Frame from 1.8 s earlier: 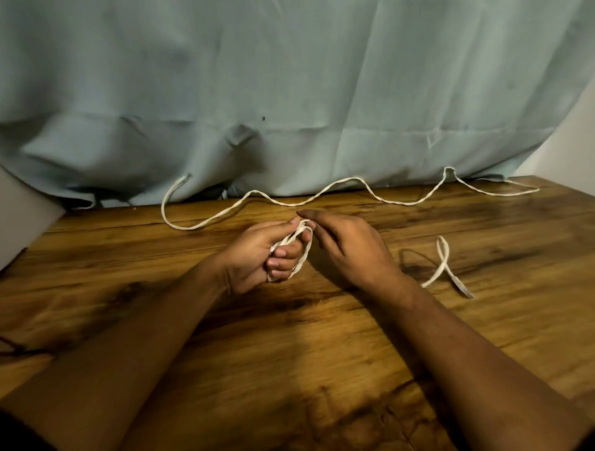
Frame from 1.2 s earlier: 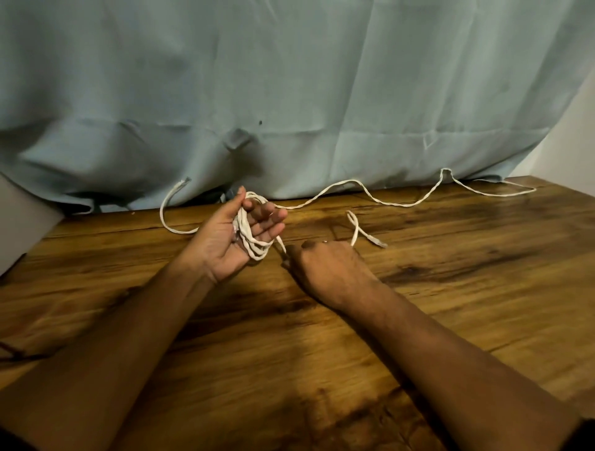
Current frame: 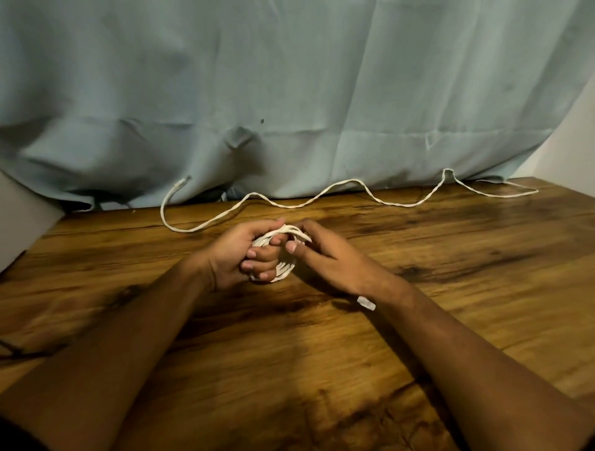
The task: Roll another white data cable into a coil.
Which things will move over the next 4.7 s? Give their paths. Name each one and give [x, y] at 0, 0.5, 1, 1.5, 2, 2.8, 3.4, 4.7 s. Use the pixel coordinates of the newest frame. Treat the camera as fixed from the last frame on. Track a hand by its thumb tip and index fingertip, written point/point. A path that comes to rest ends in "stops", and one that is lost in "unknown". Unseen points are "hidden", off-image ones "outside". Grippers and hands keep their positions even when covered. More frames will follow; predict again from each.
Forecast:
white data cable: [281, 251] [292, 248] [291, 250] [291, 253] [289, 253] [294, 254] [297, 257] [292, 243]
left hand: [284, 220]/[273, 241] [300, 240]/[288, 239] [293, 236]/[282, 253] [288, 234]/[281, 235] [279, 234]/[271, 235] [297, 242]/[299, 257] [302, 223]/[293, 260] [288, 201]/[297, 232]
right hand: [288, 243]/[283, 239] [306, 236]/[314, 243] [301, 239]/[302, 223] [300, 239]/[308, 234] [301, 239]/[306, 242] [307, 236]/[306, 246] [303, 237]/[309, 253] [312, 216]/[312, 237]

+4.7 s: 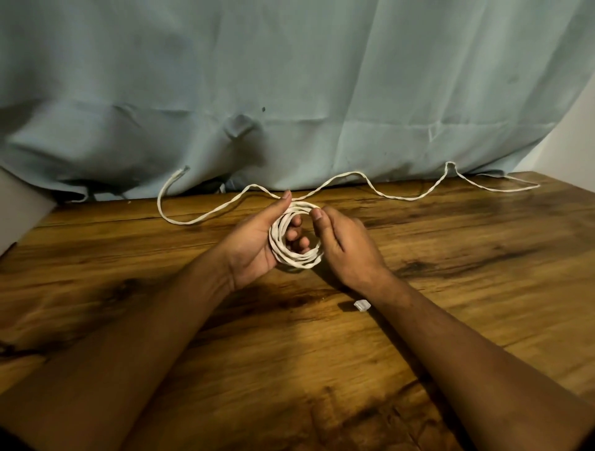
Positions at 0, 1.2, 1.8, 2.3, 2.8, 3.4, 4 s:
white data cable: [295, 236] [296, 238] [291, 239] [289, 243] [279, 240] [286, 240] [254, 216]
left hand: [292, 193]/[301, 225] [297, 198]/[301, 224] [292, 196]/[289, 224] [295, 203]/[292, 231] [283, 200]/[280, 229] [287, 201]/[290, 227] [229, 185]/[245, 198]
right hand: [316, 209]/[316, 230] [302, 224]/[304, 231] [299, 230]/[308, 197] [322, 212]/[326, 219] [298, 228]/[298, 201] [303, 223]/[304, 237] [306, 244]/[284, 232]

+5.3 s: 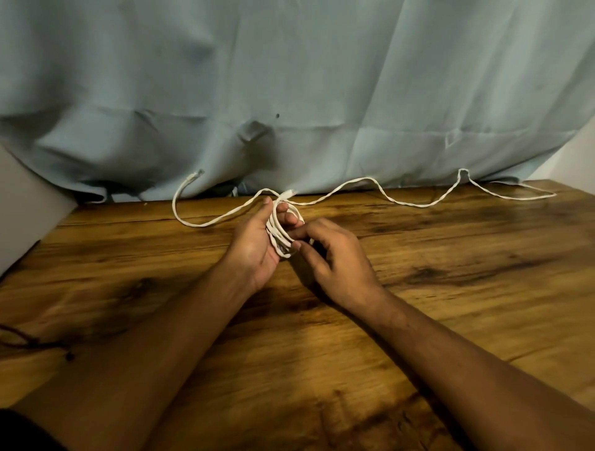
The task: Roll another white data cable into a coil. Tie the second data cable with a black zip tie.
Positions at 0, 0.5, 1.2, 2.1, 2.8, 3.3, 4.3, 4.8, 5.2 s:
white data cable: [282, 226] [291, 233] [297, 256] [309, 244] [313, 245] [306, 247] [308, 246] [281, 240] [161, 215]
left hand: [269, 198]/[289, 207] [287, 199]/[296, 216] [301, 220]/[300, 241] [300, 229]/[295, 226] [301, 235]/[298, 232] [317, 237]/[324, 238] [314, 213]/[309, 241] [275, 206]/[271, 234] [137, 179]/[144, 210]
right hand: [297, 244]/[290, 236] [324, 214]/[330, 191] [303, 237]/[312, 242] [316, 236]/[327, 233] [321, 237]/[330, 234] [318, 237]/[326, 231] [319, 237]/[325, 227] [304, 250]/[312, 235] [195, 286]/[209, 271]

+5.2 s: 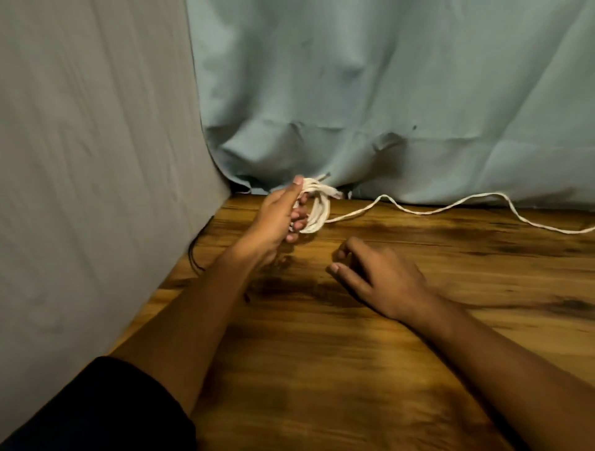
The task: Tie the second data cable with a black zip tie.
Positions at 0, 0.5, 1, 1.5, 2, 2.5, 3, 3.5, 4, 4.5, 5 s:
white data cable: [314, 206] [272, 196] [235, 210] [246, 212] [269, 212] [383, 215] [409, 219] [409, 222] [425, 225] [435, 234] [428, 230]
black zip tie: [197, 267] [197, 267] [225, 281] [281, 287] [316, 262] [418, 254] [458, 221] [463, 228] [452, 265] [446, 270] [436, 240]
left hand: [301, 176]/[304, 201] [256, 173]/[266, 194] [218, 185]/[226, 206] [232, 187]/[238, 208] [259, 185]/[264, 208] [374, 188]/[379, 214] [398, 193]/[404, 216] [397, 195]/[404, 216] [404, 193]/[418, 219] [425, 205]/[433, 224] [419, 203]/[416, 222]
right hand: [332, 267]/[342, 258] [312, 253]/[320, 250] [238, 283]/[240, 279] [300, 261]/[302, 255] [329, 264]/[329, 268] [428, 257]/[424, 254] [466, 223]/[464, 223] [472, 228]/[465, 241] [452, 247]/[439, 256] [446, 239]/[432, 248] [451, 239]/[450, 234]

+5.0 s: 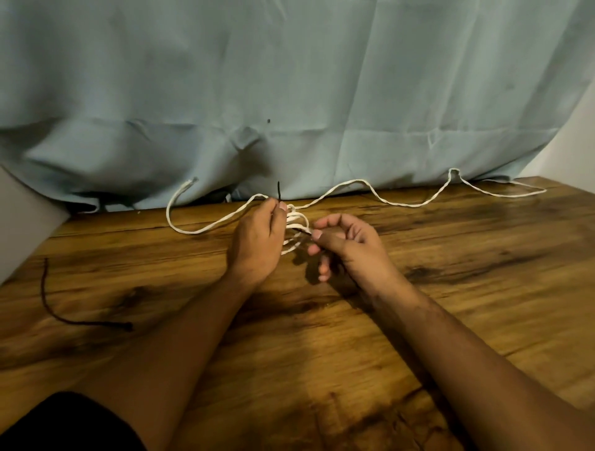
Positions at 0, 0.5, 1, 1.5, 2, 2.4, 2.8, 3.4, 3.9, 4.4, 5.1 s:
white data cable: [295, 228] [283, 224] [303, 235] [312, 237] [316, 240] [318, 246] [324, 254] [314, 243] [319, 253] [312, 246] [321, 251]
black zip tie: [310, 234] [312, 215] [325, 260] [333, 267] [336, 269] [335, 276] [329, 266] [334, 236] [347, 256] [342, 207] [336, 219]
left hand: [282, 201]/[282, 221] [273, 203]/[271, 213] [304, 222]/[298, 219] [317, 228]/[312, 223] [318, 228]/[311, 225] [318, 234]/[315, 227] [329, 232]/[323, 228] [312, 217]/[307, 212] [326, 231]/[330, 223] [314, 221]/[321, 220] [325, 226]/[333, 234]
right hand: [314, 234]/[312, 229] [363, 192]/[354, 183] [337, 213]/[336, 200] [326, 220]/[326, 212] [330, 220]/[329, 212] [323, 232]/[324, 224] [329, 230]/[328, 225] [348, 212]/[348, 212] [333, 226]/[331, 222] [382, 184]/[387, 185] [339, 220]/[341, 219]

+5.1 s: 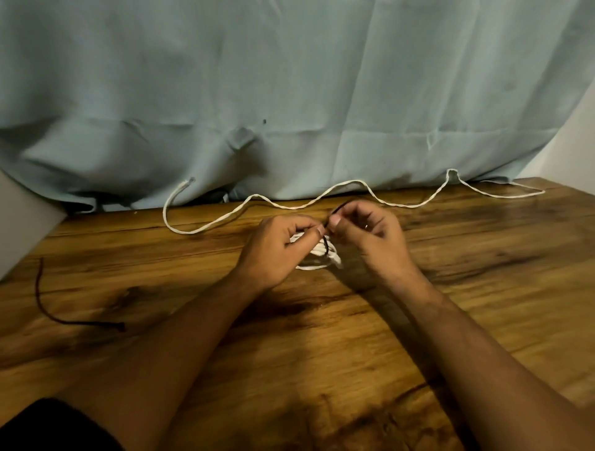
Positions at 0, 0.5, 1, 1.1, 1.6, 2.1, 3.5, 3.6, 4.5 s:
white data cable: [315, 251] [308, 254] [310, 256] [318, 255] [341, 263] [352, 265] [324, 258] [324, 258] [328, 260]
black zip tie: [330, 219] [331, 205] [334, 202] [358, 188] [372, 192] [373, 196] [325, 248] [325, 247] [339, 248]
left hand: [319, 227]/[327, 235] [299, 212]/[305, 230] [303, 214]/[299, 235] [311, 217]/[305, 238] [335, 223]/[333, 247] [361, 256]/[348, 237] [323, 225]/[327, 234] [320, 223]/[323, 236] [318, 229]/[328, 227]
right hand: [333, 220]/[334, 219] [316, 227]/[320, 228] [318, 228]/[319, 230] [337, 211]/[341, 212] [351, 208]/[353, 210] [352, 220]/[356, 221] [328, 255]/[321, 248] [328, 255]/[320, 250] [327, 227]/[330, 230]

